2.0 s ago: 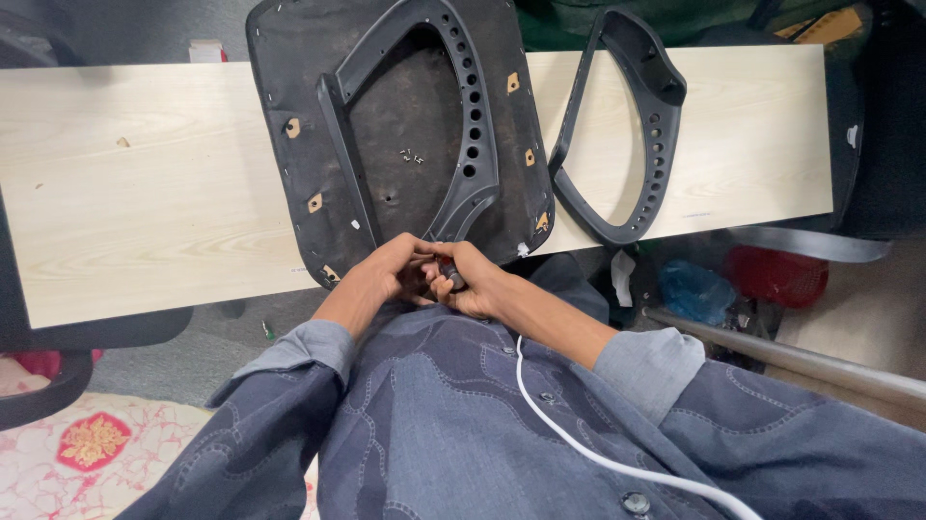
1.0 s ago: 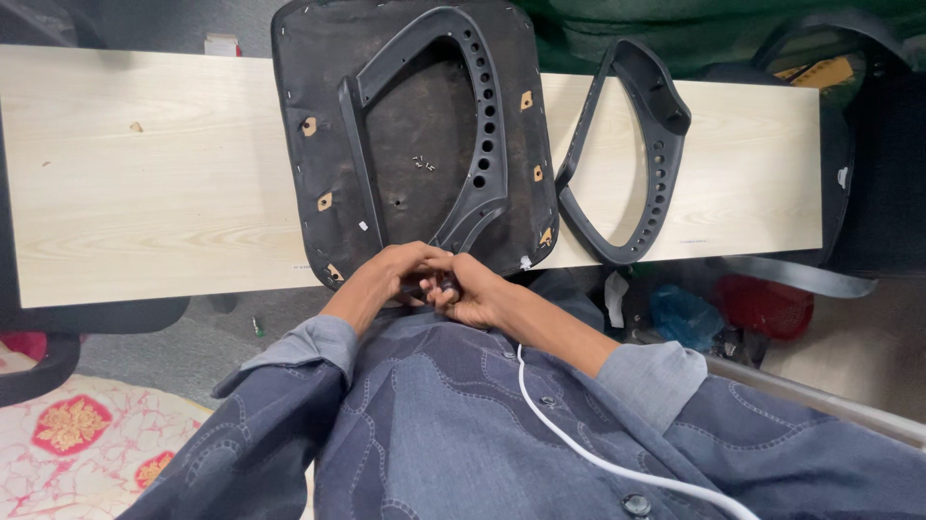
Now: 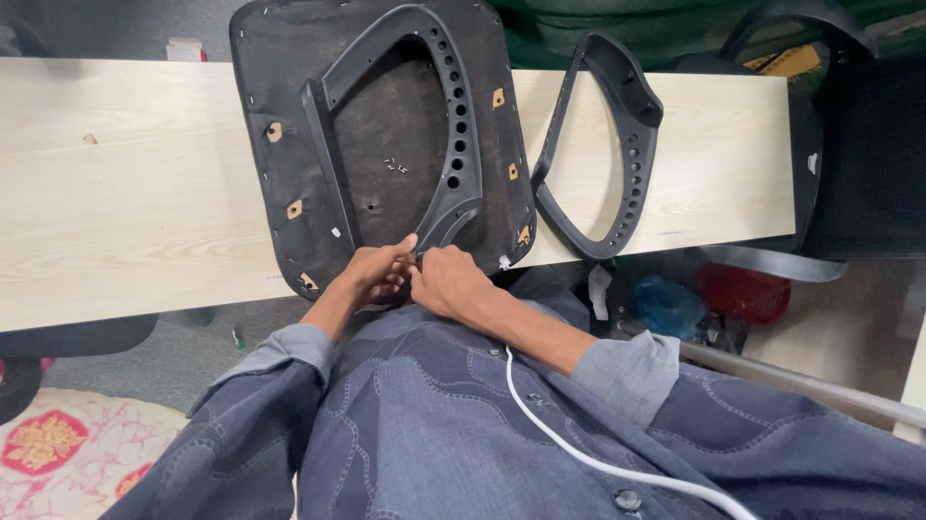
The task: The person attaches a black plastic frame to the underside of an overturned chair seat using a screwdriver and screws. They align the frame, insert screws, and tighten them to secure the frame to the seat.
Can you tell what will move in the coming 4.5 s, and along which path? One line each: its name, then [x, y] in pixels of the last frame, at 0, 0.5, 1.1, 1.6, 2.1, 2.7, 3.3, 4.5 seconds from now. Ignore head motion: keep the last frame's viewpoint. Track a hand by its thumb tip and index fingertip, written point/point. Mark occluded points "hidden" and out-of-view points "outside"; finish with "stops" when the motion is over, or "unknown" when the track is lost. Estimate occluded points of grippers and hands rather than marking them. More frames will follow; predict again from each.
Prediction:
left hand: [413, 242]/[414, 262] [394, 264]/[385, 252] [417, 260]/[394, 246] [424, 282]/[393, 250] [418, 297]/[396, 255] stops
right hand: [414, 272]/[433, 280] [422, 272]/[437, 267] [425, 265]/[431, 263] [422, 270]/[431, 260] [413, 268]/[423, 260] [425, 259]/[423, 246] [426, 261]/[430, 255] [422, 263]/[422, 243]

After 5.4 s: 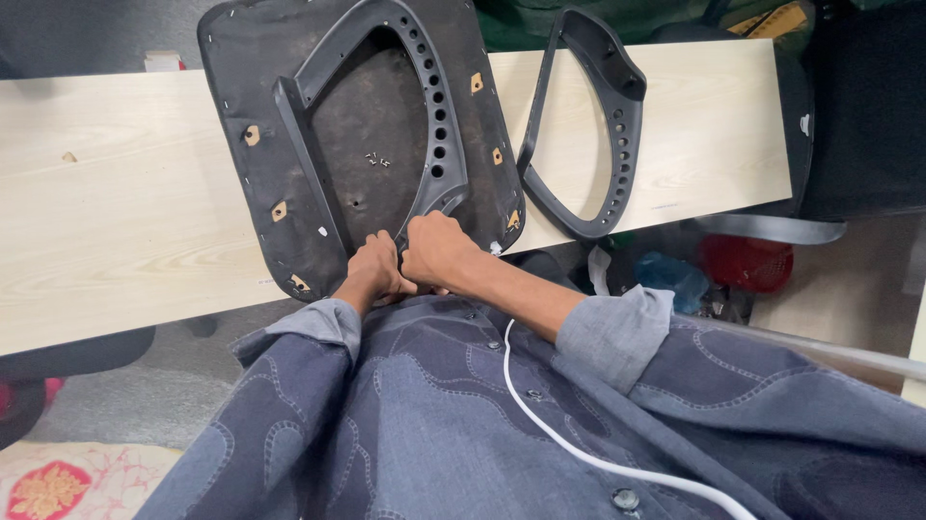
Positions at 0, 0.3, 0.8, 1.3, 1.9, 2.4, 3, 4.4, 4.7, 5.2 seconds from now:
black plastic armrest frame: [440, 126] [442, 125] [449, 112] [444, 108] stops
screwdriver: hidden hidden [445, 238] [462, 239] [462, 239] [462, 248] [460, 249] [454, 238] [451, 236] [461, 235]
left hand: [414, 294]/[383, 246] [428, 292]/[392, 250] [458, 263]/[413, 241] [470, 264]/[429, 238] stops
right hand: [413, 256]/[429, 256] [437, 264]/[434, 245] [451, 253]/[457, 239] [466, 255]/[471, 244] [454, 238]/[474, 245] [465, 257]/[475, 271] [451, 245]/[458, 261] [453, 253]/[472, 260] [458, 251]/[473, 243] [459, 224]/[462, 238]

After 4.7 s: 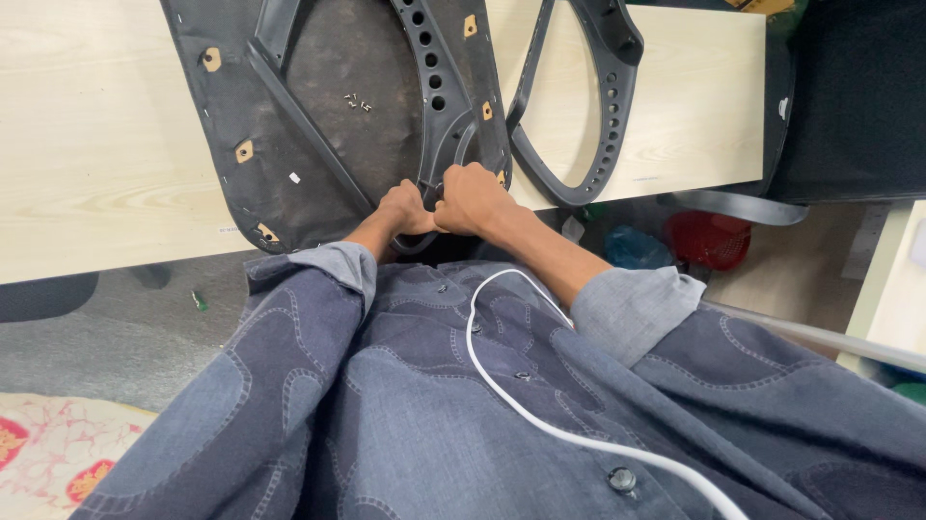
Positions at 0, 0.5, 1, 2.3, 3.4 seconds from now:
left hand: [451, 228]/[406, 194] [453, 230]/[408, 194] [452, 227]/[406, 197] [454, 229]/[409, 203] [437, 250]/[395, 188]
right hand: [445, 207]/[461, 200] [447, 179]/[449, 194] [440, 194]/[451, 213] [444, 193]/[449, 209] [444, 222]/[458, 214]

